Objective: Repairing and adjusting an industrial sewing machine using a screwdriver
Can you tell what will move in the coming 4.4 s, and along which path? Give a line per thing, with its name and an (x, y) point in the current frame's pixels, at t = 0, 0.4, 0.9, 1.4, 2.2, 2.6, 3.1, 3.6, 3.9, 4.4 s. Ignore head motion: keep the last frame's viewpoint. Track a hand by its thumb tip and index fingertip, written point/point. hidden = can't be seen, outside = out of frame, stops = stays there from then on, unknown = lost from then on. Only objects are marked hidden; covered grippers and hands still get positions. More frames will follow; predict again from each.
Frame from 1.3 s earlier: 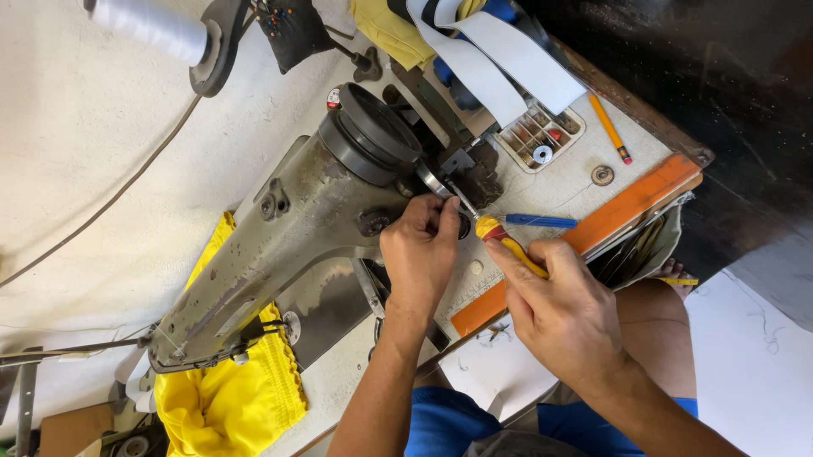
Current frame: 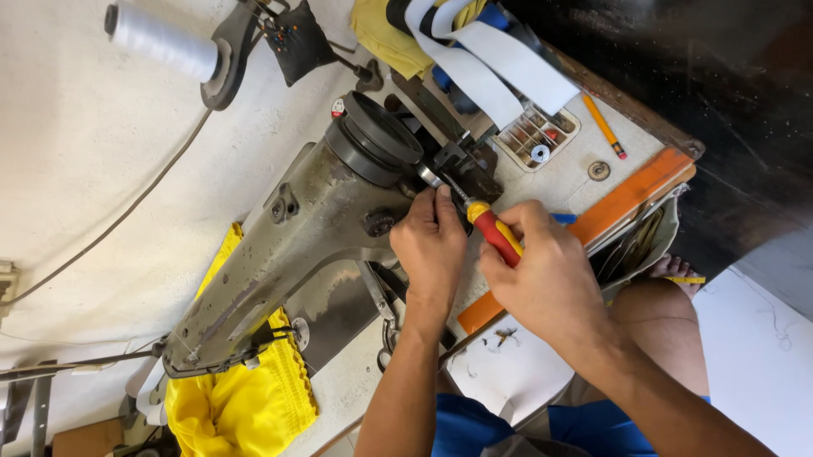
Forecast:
red and yellow screwdriver: (484, 220) (485, 216) (477, 215) (481, 216) (489, 211) (493, 213) (594, 429) (370, 456) (392, 456) outside
left hand: (444, 189)/(444, 194) (440, 189)/(442, 193) (440, 189)/(440, 191) (442, 190)/(443, 194) (449, 185)/(451, 191) (448, 194)/(448, 200) outside/(402, 454) (379, 352)/(389, 342) (389, 357)/(400, 342) outside
right hand: (486, 244)/(501, 221) (489, 238)/(499, 217) (481, 241)/(490, 219) (487, 237)/(493, 224) (491, 227)/(501, 208) (502, 238)/(512, 216) (576, 427)/(573, 399) outside/(366, 415) outside/(384, 425) outside

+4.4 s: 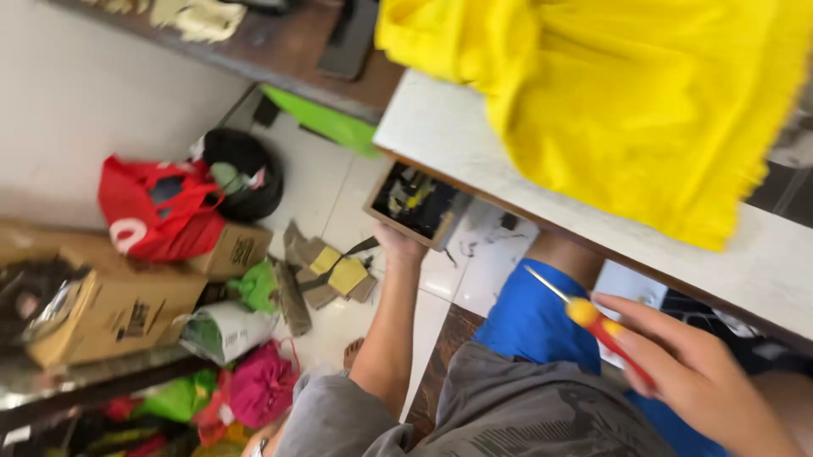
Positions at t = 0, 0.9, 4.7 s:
red and yellow screwdriver: (592, 320) (440, 255) hidden
left hand: (383, 202)/(401, 183) (358, 204)/(348, 185) outside
right hand: (622, 334)/(600, 299) (438, 241)/(447, 223) outside

